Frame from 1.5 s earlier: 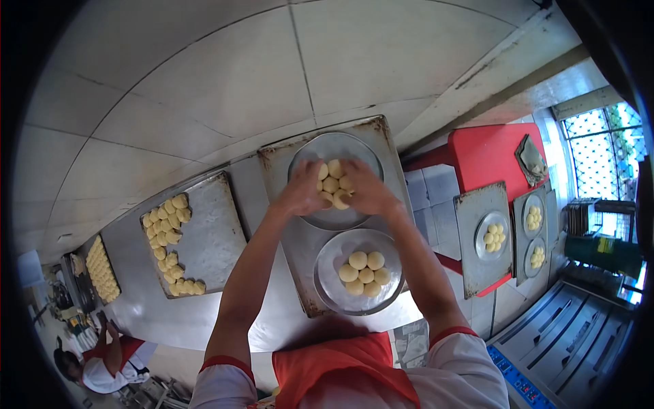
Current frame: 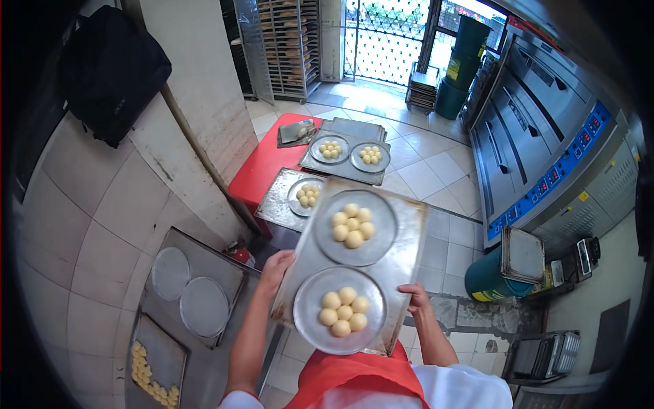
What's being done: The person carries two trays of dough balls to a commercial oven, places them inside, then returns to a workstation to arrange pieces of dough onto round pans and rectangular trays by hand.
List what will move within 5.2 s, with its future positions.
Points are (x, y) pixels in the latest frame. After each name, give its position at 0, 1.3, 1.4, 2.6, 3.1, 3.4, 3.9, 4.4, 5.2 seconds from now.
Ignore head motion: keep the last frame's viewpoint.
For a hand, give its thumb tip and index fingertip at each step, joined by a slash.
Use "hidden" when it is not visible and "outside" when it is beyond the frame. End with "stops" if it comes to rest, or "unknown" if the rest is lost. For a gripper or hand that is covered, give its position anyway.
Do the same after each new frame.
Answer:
metal baking tray with two round pans of dough balls: (349, 266) (458, 125) (450, 112) (325, 43) (269, 41) (241, 40) (216, 48) (203, 53) (200, 47)
metal baking tray with two round pans of dough balls: (347, 158) (347, 165) (351, 162) (309, 90) (252, 78) (223, 78) (185, 86) (167, 85) (163, 89)
left hand: (294, 255)/(296, 256) (339, 199)/(340, 198) (349, 201)/(349, 200) (335, 116)/(334, 115) (265, 92)/(258, 96) (234, 91)/(232, 93) (192, 97)/(192, 96) (169, 93)/(169, 94) (164, 96)/(163, 97)
right hand: (397, 291)/(392, 285) (484, 141)/(480, 143) (476, 125)/(473, 127) (345, 50)/(337, 52) (286, 49)/(280, 51) (255, 49)/(250, 52) (227, 56)/(225, 57) (210, 63)/(210, 63) (206, 56)/(207, 55)

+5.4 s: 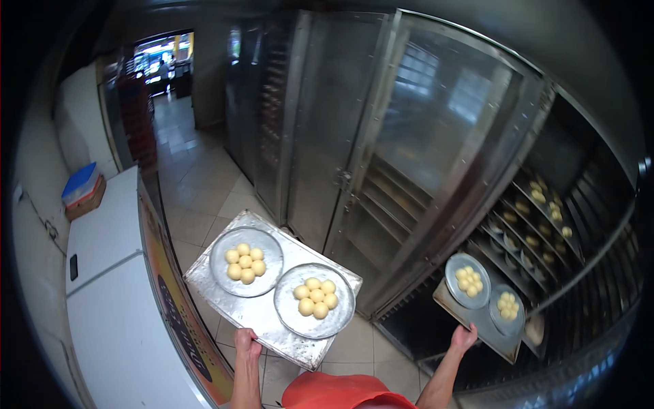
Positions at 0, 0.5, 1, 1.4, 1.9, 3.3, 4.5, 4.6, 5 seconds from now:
metal baking tray with two round pans of dough balls: (482, 305) (523, 259) (546, 238) (567, 205) (567, 205) (567, 205) hidden hidden hidden
metal baking tray with two round pans of dough balls: (274, 288) (255, 247) (292, 265) (384, 285) (511, 279) (534, 214) hidden hidden hidden
left hand: (252, 335)/(253, 325) (231, 313)/(230, 298) (257, 345)/(254, 338) (373, 372)/(370, 355) (510, 339)/(507, 336) (534, 269)/(528, 268) unknown
right hand: (473, 324)/(476, 315) (509, 273)/(504, 269) (524, 247)/(520, 250) (522, 236)/(518, 229) (566, 298)/(551, 291) (557, 382)/(547, 377) unknown

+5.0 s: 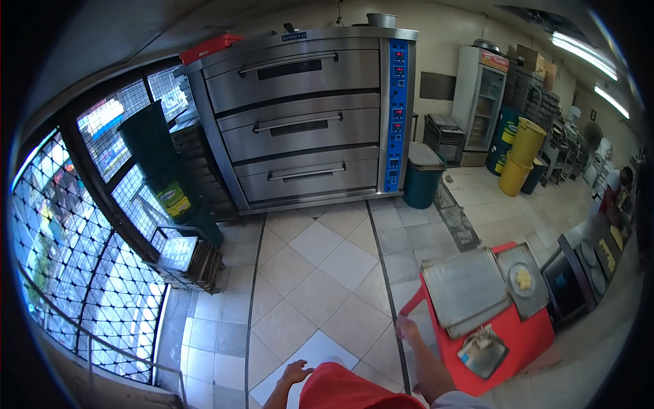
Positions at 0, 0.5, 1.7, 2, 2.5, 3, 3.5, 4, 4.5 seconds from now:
piece of yellow dough: hidden hidden hidden hidden (615, 226) (610, 246) (594, 229) (590, 234) (590, 238)
left hand: (324, 368)/(315, 360) (367, 228)/(363, 224) (517, 184)/(517, 184) (569, 198)/(575, 199) (586, 217)/(587, 221) (607, 233)/(606, 239) (597, 232)/(598, 233) (595, 236)/(596, 236) (595, 236)/(597, 238)
right hand: (405, 324)/(406, 326) (418, 246)/(417, 249) (533, 202)/(531, 205) (565, 211)/(560, 211) (612, 225)/(610, 230) (606, 249)/(606, 252) (590, 232)/(592, 235) (588, 238)/(589, 240) (589, 242)/(589, 244)

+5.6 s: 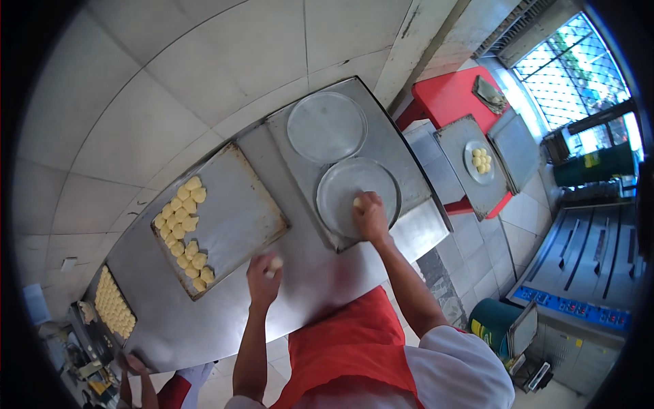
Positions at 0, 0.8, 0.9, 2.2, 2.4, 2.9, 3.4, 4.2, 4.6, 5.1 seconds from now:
piece of yellow dough: (274, 265) (322, 135) stops
piece of yellow dough: hidden (197, 195) (194, 198) (246, 342) (217, 321) (220, 321) (295, 272) (334, 214) hidden hidden
piece of yellow dough: hidden hidden hidden (319, 316) (297, 283) (299, 280) (343, 261) (346, 213) hidden hidden
piece of yellow dough: hidden hidden hidden hidden hidden hidden hidden (188, 214) (223, 290) (237, 319)
left hand: (280, 269)/(275, 255) (214, 199)/(204, 197) (207, 201)/(200, 199) (259, 326)/(255, 322) (228, 304)/(222, 304) (230, 306)/(223, 305) (304, 272)/(300, 259) (203, 215)/(191, 208) (222, 287)/(218, 287) (243, 319)/(232, 314)
right hand: (360, 206)/(362, 192) (308, 196)/(303, 184) (290, 198)/(283, 186) (317, 307)/(317, 302) (295, 271)/(298, 265) (296, 273)/(297, 270) (345, 262)/(344, 249) (276, 210)/(273, 194) (202, 185)/(192, 169) (224, 198)/(222, 189)

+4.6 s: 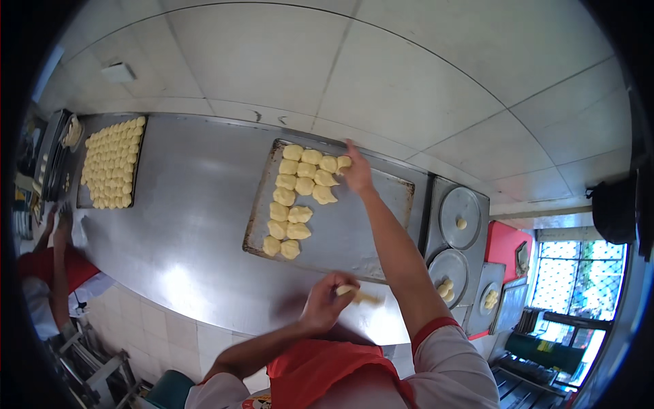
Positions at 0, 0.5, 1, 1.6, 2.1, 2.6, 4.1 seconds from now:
piece of yellow dough: (349, 292) (285, 307) (289, 336) (299, 294) (298, 295) (275, 273) hidden
piece of yellow dough: (344, 163) (346, 165) (384, 147) (347, 302) (342, 304) (347, 298) hidden
left hand: (350, 289)/(344, 286) (294, 313)/(282, 299) (300, 334)/(292, 330) (311, 290)/(302, 285) (305, 292)/(300, 288) (282, 265)/(275, 263) (366, 240)/(364, 233)
right hand: (349, 164)/(355, 142) (374, 200)/(374, 189) (391, 146)/(394, 141) (336, 298)/(341, 296) (334, 298)/(338, 298) (337, 295)/(341, 291) (383, 225)/(383, 212)

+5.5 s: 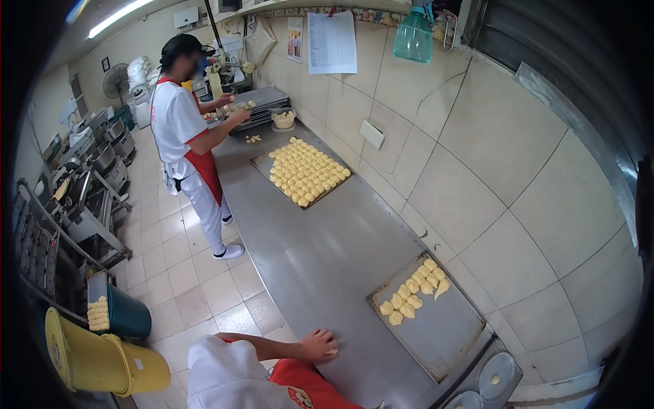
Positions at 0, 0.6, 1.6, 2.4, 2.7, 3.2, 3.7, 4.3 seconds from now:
piece of yellow dough: (329, 349) (342, 339) (389, 381) outside hidden hidden hidden hidden
piece of yellow dough: hidden (402, 401) outside outside hidden hidden hidden hidden
piece of yellow dough: hidden hidden hidden hidden hidden (425, 296) (327, 336) (341, 336)
piece of yellow dough: hidden hidden hidden hidden hidden (414, 316) (382, 408) (395, 406)
left hand: (338, 355)/(339, 343) (356, 344)/(354, 337) (386, 385)/(393, 380) outside/(461, 401) (434, 343)/(434, 330) (428, 303)/(425, 299) (339, 342)/(337, 330) (352, 341)/(353, 335)
right hand: (384, 405)/(392, 405) (401, 393)/(405, 392) outside outside/(463, 408) outside (403, 321)/(415, 313) (386, 402)/(395, 405) (395, 396)/(399, 397)

